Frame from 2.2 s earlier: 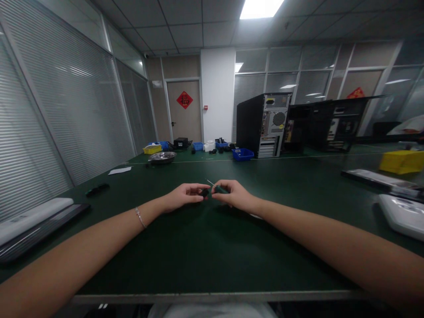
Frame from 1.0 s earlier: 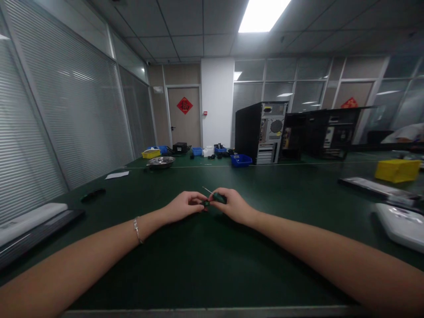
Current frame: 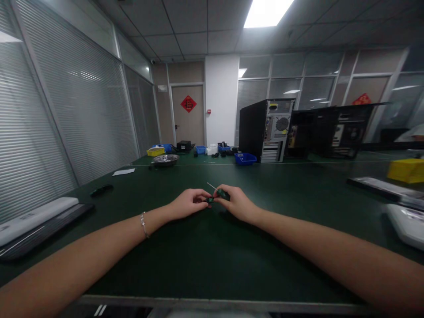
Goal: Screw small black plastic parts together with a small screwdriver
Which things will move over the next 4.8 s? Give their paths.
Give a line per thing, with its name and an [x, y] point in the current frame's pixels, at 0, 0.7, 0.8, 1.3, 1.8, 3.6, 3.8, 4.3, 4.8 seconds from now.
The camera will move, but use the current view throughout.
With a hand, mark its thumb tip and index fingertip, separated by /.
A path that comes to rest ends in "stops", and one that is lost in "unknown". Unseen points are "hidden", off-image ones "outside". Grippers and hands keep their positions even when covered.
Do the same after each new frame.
small black plastic part: [209, 201] [209, 201] [209, 200] [209, 201] [208, 201] hidden [138, 171] [206, 196] [203, 192]
right hand: [216, 201]/[214, 198] [215, 202]/[212, 200] [216, 201]/[212, 199] [216, 201]/[212, 200] [214, 200]/[212, 196] [214, 202]/[210, 199] [214, 201]/[210, 193] stops

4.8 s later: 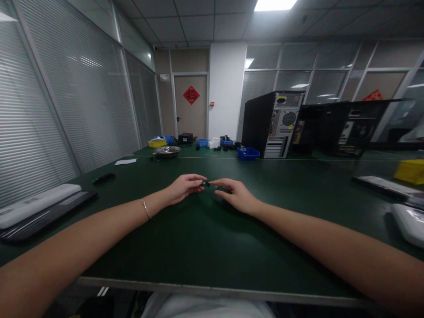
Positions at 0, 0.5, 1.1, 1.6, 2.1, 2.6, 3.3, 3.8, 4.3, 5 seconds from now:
left hand: [203, 183]/[207, 180] [204, 185]/[206, 180] [204, 185]/[207, 179] [204, 183]/[207, 178] [205, 183]/[207, 180] [203, 181]/[205, 179] [204, 185]/[207, 182] [205, 188]/[207, 184] [207, 190]/[207, 187] [204, 192]/[207, 189]
right hand: [217, 193]/[210, 183] [217, 193]/[210, 185] [217, 193]/[212, 190] [219, 191]/[212, 189] [219, 191]/[214, 188] [219, 190]/[214, 188] [216, 194]/[214, 192] [217, 197]/[215, 197] [216, 195]/[217, 202] [218, 199]/[216, 204]

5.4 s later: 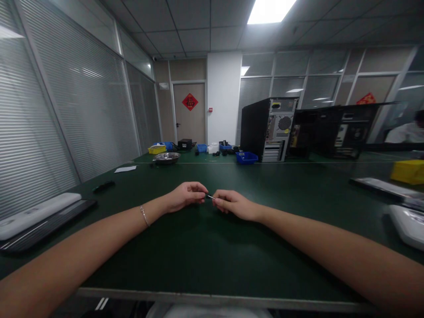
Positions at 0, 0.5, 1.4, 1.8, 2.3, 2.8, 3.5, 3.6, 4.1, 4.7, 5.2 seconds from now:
small black plastic part: [206, 195] [196, 182] [207, 190] [207, 191] [207, 189] [207, 191] [207, 190] [207, 191] [208, 189] [197, 179] [207, 190]
left hand: [204, 196]/[207, 192] [201, 187]/[200, 182] [205, 190]/[208, 192] [206, 191]/[207, 192] [204, 189]/[208, 191] [205, 190]/[208, 193] [204, 189]/[207, 192] [204, 190]/[208, 193] [205, 188]/[207, 191] [200, 181]/[204, 180] [205, 187]/[211, 188]

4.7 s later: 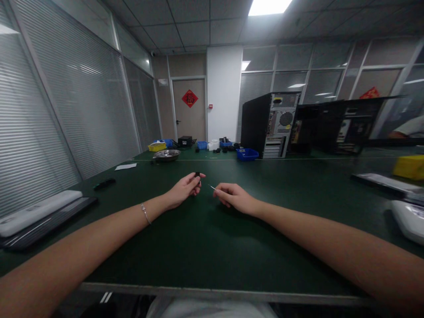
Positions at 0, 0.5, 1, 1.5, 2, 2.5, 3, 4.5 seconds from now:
small black plastic part: [197, 176] [208, 186] [206, 186] [206, 188] [207, 190] [205, 198] [204, 208] [209, 194]
left hand: [200, 178]/[204, 177] [206, 183]/[211, 184] [204, 183]/[208, 182] [204, 188]/[208, 185] [204, 189]/[209, 187] [206, 192]/[208, 194] [209, 197]/[212, 197] [211, 206]/[214, 191]

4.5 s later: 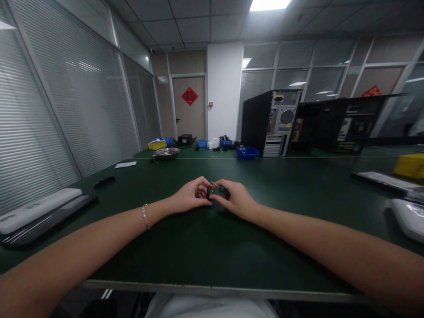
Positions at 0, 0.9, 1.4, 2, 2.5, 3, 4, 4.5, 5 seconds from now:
small black plastic part: [209, 193] [207, 191] [154, 165] [164, 164] [202, 184] [206, 184] [206, 185] [207, 185] [203, 183]
left hand: [211, 204]/[214, 189] [209, 187]/[212, 182] [156, 162]/[159, 160] [163, 163]/[167, 160] [202, 181]/[206, 181] [204, 186]/[209, 181] [203, 184]/[208, 181] [203, 185]/[208, 182] [202, 183]/[200, 178]

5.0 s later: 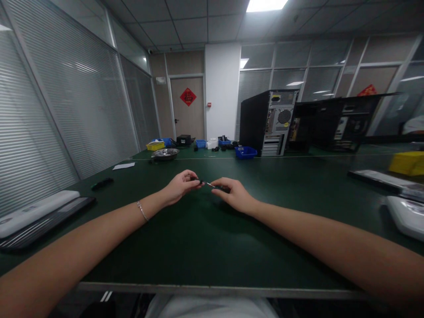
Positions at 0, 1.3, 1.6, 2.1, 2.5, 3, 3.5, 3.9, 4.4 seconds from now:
small black plastic part: [201, 183] [204, 185] [204, 186] [204, 187] [203, 187] [201, 188] [200, 186] [199, 189] [203, 197]
left hand: [200, 183]/[198, 178] [201, 181]/[209, 181] [202, 182]/[210, 184] [201, 181]/[210, 183] [201, 181]/[209, 185] [201, 181]/[207, 186] [201, 179]/[206, 185] [202, 181]/[206, 188] [206, 190]/[206, 196]

